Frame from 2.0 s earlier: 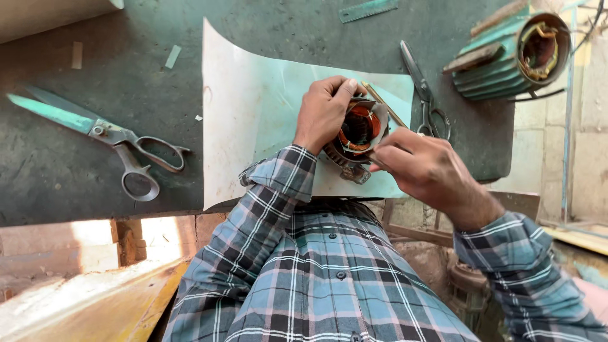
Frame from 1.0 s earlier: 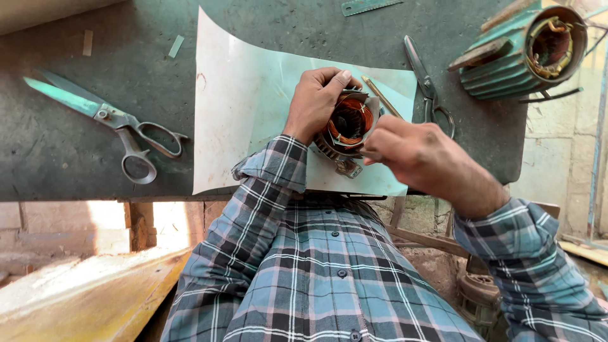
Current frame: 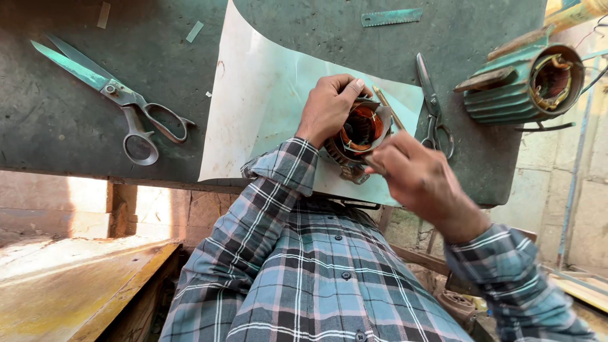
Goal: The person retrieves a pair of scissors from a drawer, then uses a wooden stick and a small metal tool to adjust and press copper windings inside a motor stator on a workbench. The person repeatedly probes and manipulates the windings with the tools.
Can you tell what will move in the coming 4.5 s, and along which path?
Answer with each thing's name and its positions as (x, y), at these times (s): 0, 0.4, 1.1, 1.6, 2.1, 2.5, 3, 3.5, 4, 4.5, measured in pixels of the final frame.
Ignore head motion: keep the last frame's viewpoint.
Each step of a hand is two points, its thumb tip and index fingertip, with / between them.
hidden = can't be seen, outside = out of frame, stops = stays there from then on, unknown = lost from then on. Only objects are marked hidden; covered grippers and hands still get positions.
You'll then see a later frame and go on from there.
short flat grey-brown tool: (374, 164) (394, 158) (458, 138) (420, 113) stops
long thin wooden stick: (394, 116) (394, 116) (394, 116) (405, 131) (524, 165) (509, 191) (504, 148) (503, 141) (498, 118) (495, 121)
left hand: (360, 81)/(365, 96) (362, 80)/(367, 93) (362, 80)/(368, 95) (367, 83)/(375, 98) (369, 86)/(375, 99) stops
right hand: (369, 167)/(386, 162) (383, 167)/(401, 154) (448, 145)/(457, 131) (405, 137)/(417, 122) (515, 176)/(511, 158) (466, 185)/(457, 172) (445, 163)/(432, 153) (455, 159)/(436, 150) (459, 141)/(447, 134) (445, 137)/(436, 131)

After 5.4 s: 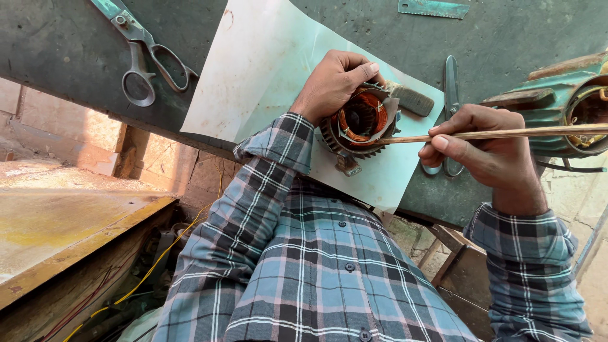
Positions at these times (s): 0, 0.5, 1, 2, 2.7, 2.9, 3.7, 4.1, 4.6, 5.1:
long thin wooden stick: (494, 134) (504, 166) (486, 165) (484, 159) (501, 142) (501, 159) (490, 164) (489, 165) (504, 143) (494, 168)
left hand: (376, 65)/(379, 82) (376, 66)/(380, 82) (374, 65)/(377, 82) (379, 66)/(384, 84) (381, 68)/(385, 84) (380, 68)/(384, 85) (384, 68)/(385, 85) stops
right hand: (439, 139)/(436, 135) (465, 165)/(448, 150) (425, 177)/(411, 157) (417, 159)/(408, 148) (428, 155)/(411, 151) (432, 155)/(410, 155) (429, 160)/(408, 154) (427, 155)/(406, 155) (433, 161)/(421, 152) (431, 160)/(414, 159)

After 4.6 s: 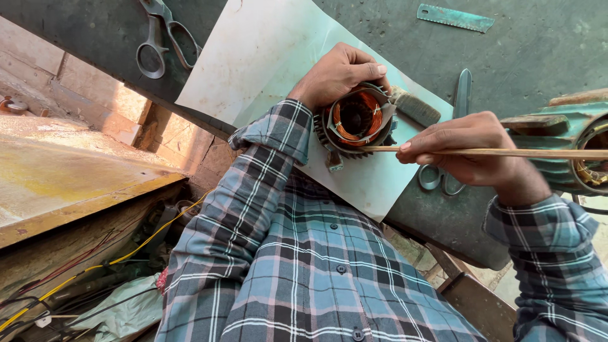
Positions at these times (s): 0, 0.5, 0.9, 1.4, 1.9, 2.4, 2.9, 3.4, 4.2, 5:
long thin wooden stick: (489, 152) (478, 179) (480, 165) (452, 198) (478, 181) (459, 202) (483, 171) (450, 204) (498, 123) (497, 144)
right hand: (416, 163)/(404, 152) (416, 163)/(397, 159) (406, 165)/(394, 153) (406, 176)/(371, 158) (401, 175)/(394, 161) (419, 180)/(383, 164) (414, 170)/(391, 159) (410, 174)/(375, 165) (413, 159)/(403, 144) (413, 160)/(396, 147)

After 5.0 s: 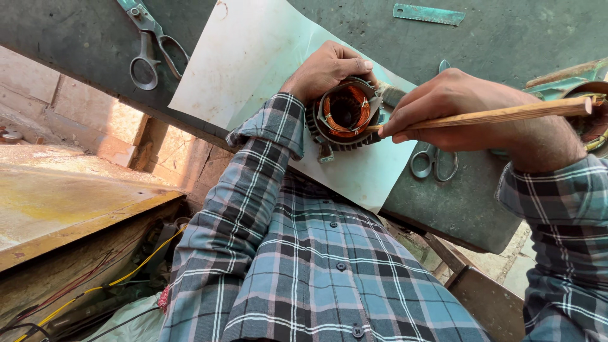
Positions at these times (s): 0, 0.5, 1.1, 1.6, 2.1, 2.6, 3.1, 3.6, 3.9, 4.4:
long thin wooden stick: (480, 118) (479, 123) (484, 102) (473, 83) (472, 147) (468, 124) (464, 128) (464, 136) (510, 100) (482, 71)
right hand: (404, 144)/(387, 134) (400, 144)/(381, 135) (405, 139)/(388, 128) (397, 132)/(379, 119) (420, 145)/(386, 132) (402, 138)/(386, 129) (400, 142)/(385, 134) (399, 145)/(389, 133) (418, 130)/(405, 114) (412, 120)/(392, 106)

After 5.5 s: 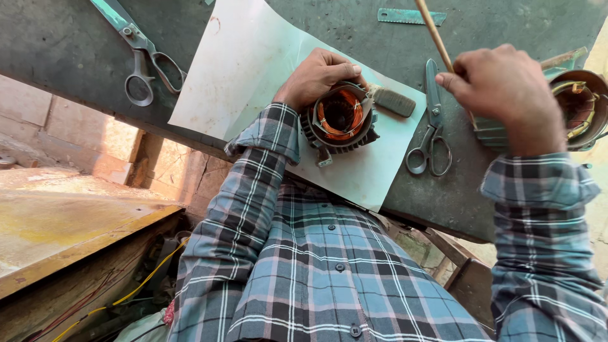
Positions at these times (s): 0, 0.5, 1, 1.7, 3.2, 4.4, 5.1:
short flat grey-brown tool: (394, 103) (394, 103) (385, 102) (373, 122) (360, 112) (409, 115) (397, 109)
right hand: (434, 78)/(458, 85) (307, 136)/(311, 40) (387, 124)/(398, 109) (416, 126)/(397, 119) (381, 114)/(362, 107) (405, 128)/(414, 100) (390, 126)/(391, 87)

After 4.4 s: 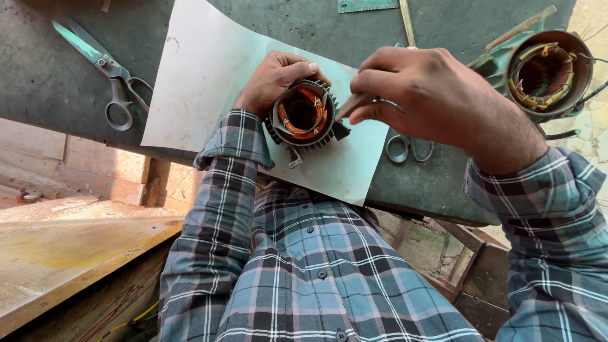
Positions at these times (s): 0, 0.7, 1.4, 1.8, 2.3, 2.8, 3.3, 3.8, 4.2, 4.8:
short flat grey-brown tool: (353, 105) (344, 100) (317, 108) (305, 120) (324, 116) (310, 117) (326, 114) (328, 130) (320, 131) (320, 130)
left hand: (314, 64)/(323, 77) (317, 68)/(319, 83) (313, 70)/(318, 85) (313, 67)/(316, 87) (310, 61)/(311, 81) (308, 64)/(311, 83) (307, 62)/(312, 81) (310, 69)/(304, 88) stops
right hand: (355, 119)/(359, 88) (344, 118)/(335, 80) (310, 145)/(308, 101) (292, 93)/(312, 120) (340, 46)/(342, 103) (315, 84)/(325, 112) (347, 64)/(337, 112) (324, 147)/(340, 133) (316, 153)/(328, 131) (330, 116)/(316, 108)

